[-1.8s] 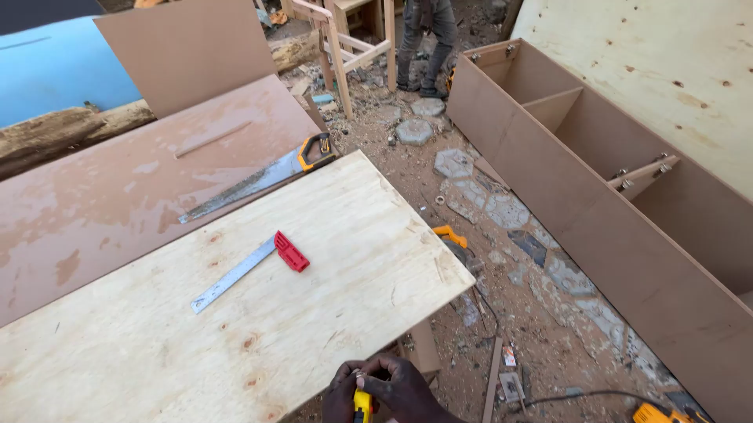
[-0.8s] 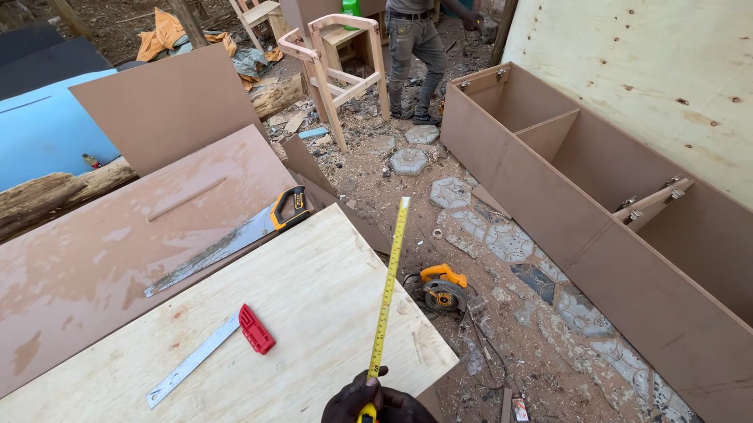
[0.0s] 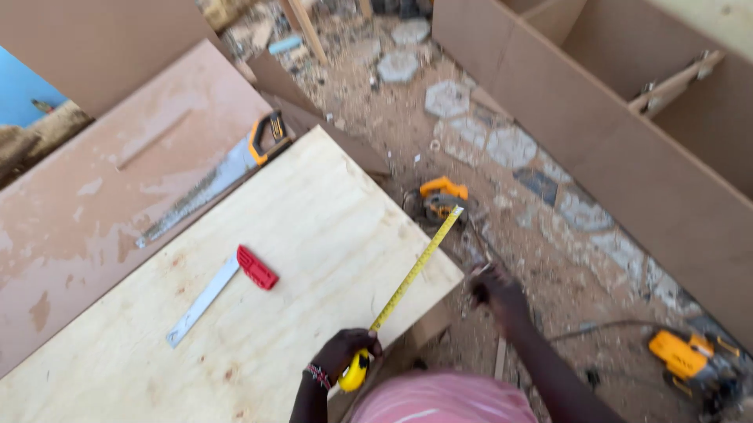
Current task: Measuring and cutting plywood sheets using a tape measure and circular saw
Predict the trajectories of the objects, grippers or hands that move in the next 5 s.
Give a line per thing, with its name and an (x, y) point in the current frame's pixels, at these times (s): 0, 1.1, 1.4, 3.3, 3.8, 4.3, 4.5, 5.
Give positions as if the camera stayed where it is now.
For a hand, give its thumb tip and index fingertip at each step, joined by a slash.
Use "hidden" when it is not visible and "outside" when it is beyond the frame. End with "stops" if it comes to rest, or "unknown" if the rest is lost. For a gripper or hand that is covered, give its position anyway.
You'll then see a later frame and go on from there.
yellow tape measure: (354, 371) (313, 412) outside hidden hidden hidden outside outside
left hand: (376, 335)/(378, 355) (344, 382)/(348, 396) (287, 408)/outside unknown
right hand: (475, 275)/(474, 273) (455, 273)/(456, 268) (438, 306)/(451, 296) outside outside outside outside outside

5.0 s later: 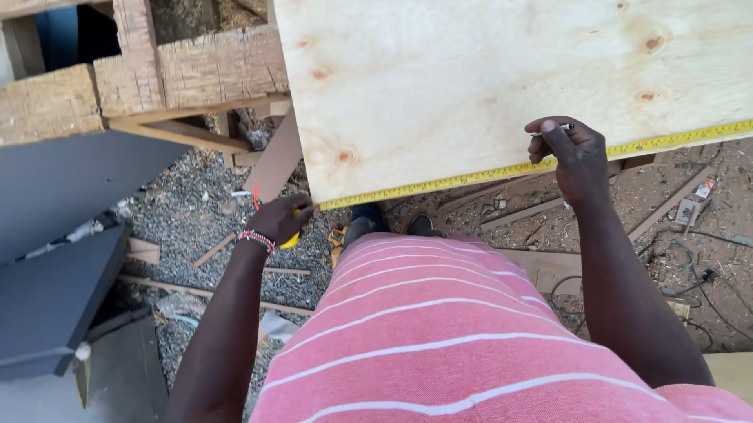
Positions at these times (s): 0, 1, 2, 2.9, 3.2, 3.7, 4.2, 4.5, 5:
yellow tape measure: (288, 239) (276, 224) (612, 166) outside outside outside outside outside outside
short pencil: (553, 130) (530, 163) outside outside outside hidden hidden hidden hidden
left hand: (316, 208)/(309, 215) (303, 214)/(312, 218) (662, 147)/(639, 165) outside outside outside outside outside outside
right hand: (548, 122)/(531, 124) (524, 158)/(511, 167) outside/(731, 281) outside outside outside outside outside outside

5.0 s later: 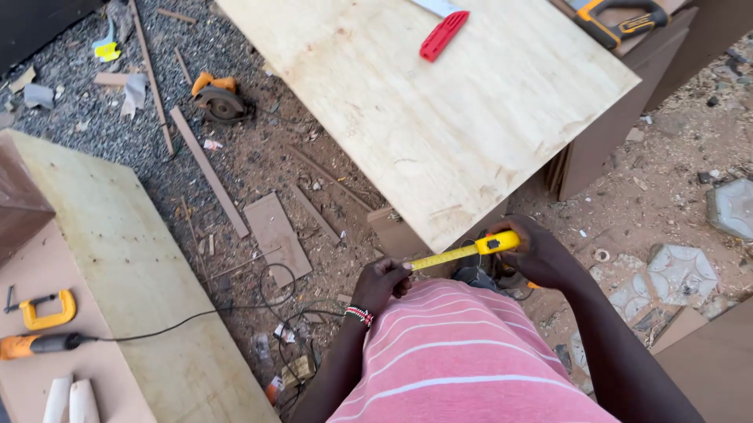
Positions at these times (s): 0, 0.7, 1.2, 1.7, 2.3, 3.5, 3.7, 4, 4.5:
yellow tape measure: (498, 243) (532, 159) (546, 150) (572, 126) (571, 129) (560, 183) (588, 199) (669, 206) outside
left hand: (410, 267)/(409, 275) (430, 241)/(429, 258) (429, 240)/(428, 257) (447, 230)/(415, 221) (575, 187)/(554, 143) (548, 187)/(553, 163) (581, 196)/(596, 169) (669, 178)/(711, 163) outside
right hand: (497, 256)/(489, 232) (546, 160)/(532, 144) (553, 158)/(542, 137) (574, 137)/(570, 116) (580, 136)/(570, 121) (558, 187)/(561, 167) (582, 202)/(589, 195) (649, 188)/(643, 189) outside

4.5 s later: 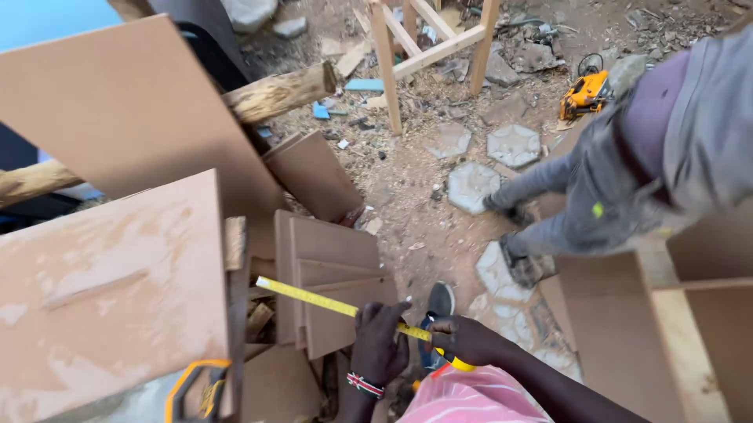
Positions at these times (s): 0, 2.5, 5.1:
yellow tape measure: (454, 357) outside hidden
right hand: (429, 344)/(434, 360) outside unknown

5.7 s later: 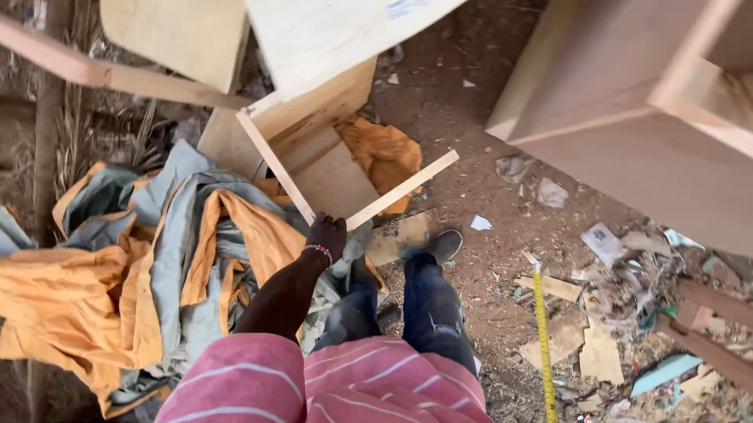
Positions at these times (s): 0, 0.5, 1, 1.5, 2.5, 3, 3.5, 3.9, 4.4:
yellow tape measure: hidden (525, 310) (382, 126) (413, 128) (422, 155) (432, 155) (401, 143) (368, 155) (373, 156)
open-sided pale wooden box: (329, 159) (314, 158) (307, 159) (307, 176) stops
left hand: (338, 236)/(336, 228) (305, 240)/(305, 230) (300, 239)/(290, 228) (269, 220)/(255, 220) (272, 219)/(259, 219) (272, 218)/(260, 218) (274, 218)/(252, 220) (281, 248)/(278, 235) (283, 241)/(287, 240)

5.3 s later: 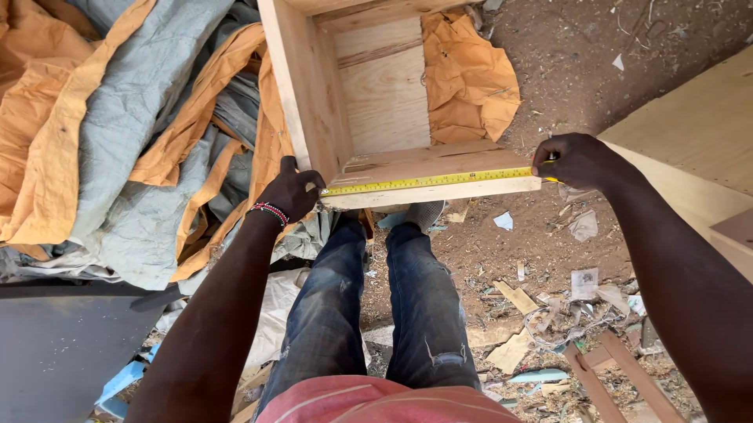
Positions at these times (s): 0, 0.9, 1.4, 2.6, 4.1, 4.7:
yellow tape measure: (548, 169) (550, 166) (548, 166) (547, 167) (550, 165) (575, 230)
left hand: (316, 191)/(321, 190) (441, 180)/(441, 175) (443, 183)/(440, 177) (445, 185)/(439, 179) (447, 185)/(440, 178) (459, 205)/(457, 198)
right hand: (540, 171)/(536, 173) (538, 168)/(538, 168) (537, 169)/(538, 169) (537, 174)/(538, 170) (537, 173)/(539, 169) (558, 236)/(554, 230)

